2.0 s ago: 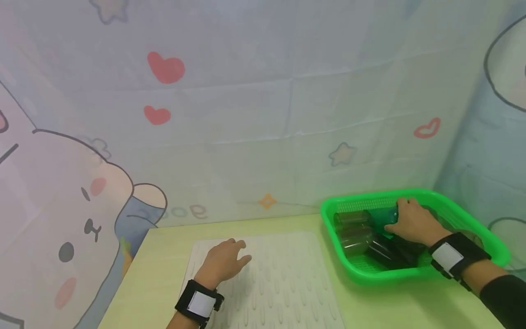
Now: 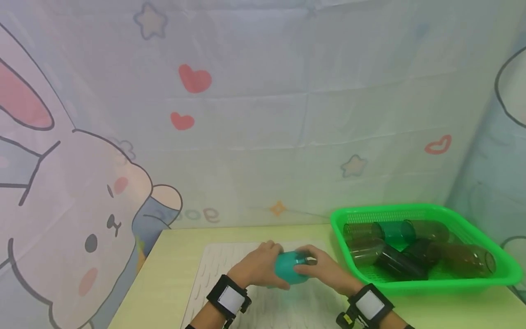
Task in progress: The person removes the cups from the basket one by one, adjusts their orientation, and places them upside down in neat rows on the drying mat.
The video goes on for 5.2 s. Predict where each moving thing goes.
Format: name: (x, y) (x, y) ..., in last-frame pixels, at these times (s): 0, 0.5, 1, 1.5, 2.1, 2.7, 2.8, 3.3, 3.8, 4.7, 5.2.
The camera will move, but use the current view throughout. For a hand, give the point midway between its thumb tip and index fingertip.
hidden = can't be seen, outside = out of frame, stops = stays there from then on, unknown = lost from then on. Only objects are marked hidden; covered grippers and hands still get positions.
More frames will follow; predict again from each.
teal plastic cup: (292, 267) (290, 269) (270, 254) (250, 244) (231, 241) (223, 245) stops
left hand: (293, 262) (292, 263) (276, 247) (257, 238) (240, 233) (233, 236) (232, 236) (232, 231) (260, 243) (279, 267) (280, 270)
right hand: (299, 251) (298, 251) (303, 253) (307, 259) (311, 269) (310, 277) (312, 277) (325, 265) (359, 245) stops

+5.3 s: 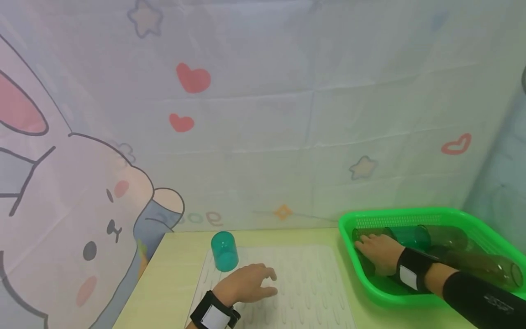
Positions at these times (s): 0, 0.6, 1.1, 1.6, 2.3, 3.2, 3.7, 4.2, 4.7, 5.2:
pink translucent cup: (369, 258) (369, 251) (370, 237) (358, 243) (313, 273) (298, 278) (292, 265) (289, 263) (290, 257) (278, 255)
left hand: (283, 278) (283, 280) (282, 281) (287, 276) (293, 253) (295, 257) (283, 249) (280, 245) (263, 248) (257, 261)
right hand: (365, 253) (367, 246) (369, 229) (360, 239) (312, 265) (299, 269) (311, 245) (307, 243) (296, 237) (281, 239)

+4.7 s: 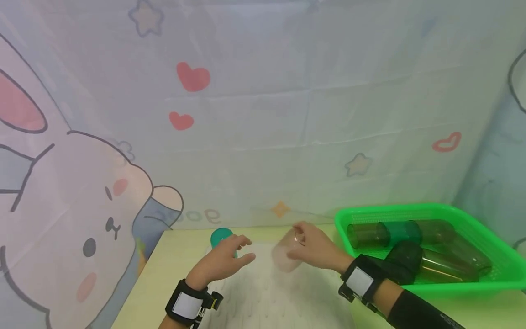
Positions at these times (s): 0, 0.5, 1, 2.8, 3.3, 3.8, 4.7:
pink translucent cup: (288, 251) (276, 249) (269, 245) stops
black translucent cup: (389, 271) (389, 271) (389, 271) hidden hidden (381, 271) (371, 244)
left hand: (262, 243) (256, 256) (258, 261) (263, 270) (261, 271) (263, 271) (268, 272)
right hand: (294, 232) (279, 235) (271, 232) unknown

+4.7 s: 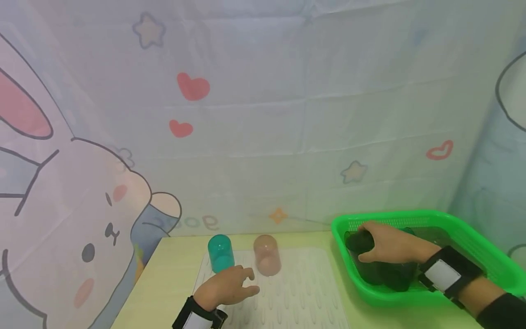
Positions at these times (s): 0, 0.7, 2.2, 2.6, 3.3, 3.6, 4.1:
black translucent cup: (364, 247) (325, 250) (294, 260) (288, 257) (306, 253) stops
left hand: (265, 277) (273, 271) (293, 251) (290, 245) (312, 239) (315, 238) (317, 237)
right hand: (355, 237) (336, 227) (305, 244) (309, 256) (317, 310) (318, 316) (320, 311)

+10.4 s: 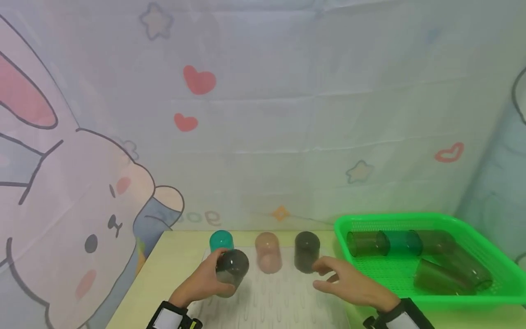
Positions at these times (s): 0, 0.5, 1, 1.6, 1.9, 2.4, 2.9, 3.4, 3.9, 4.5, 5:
black translucent cup: (231, 271) (218, 275) stops
amber translucent cup: (368, 243) (368, 243) (368, 243) (368, 243) (368, 243) (365, 242) (361, 242) (359, 242) (360, 242) (366, 239) (341, 244)
left hand: (243, 260) (232, 262) (227, 262) (233, 246) (248, 249) (260, 259) (261, 261) (262, 264) unknown
right hand: (315, 265) (325, 262) (331, 263) (347, 252) (353, 248) (371, 234) (358, 236) (351, 238) (352, 238) (360, 228) (345, 229)

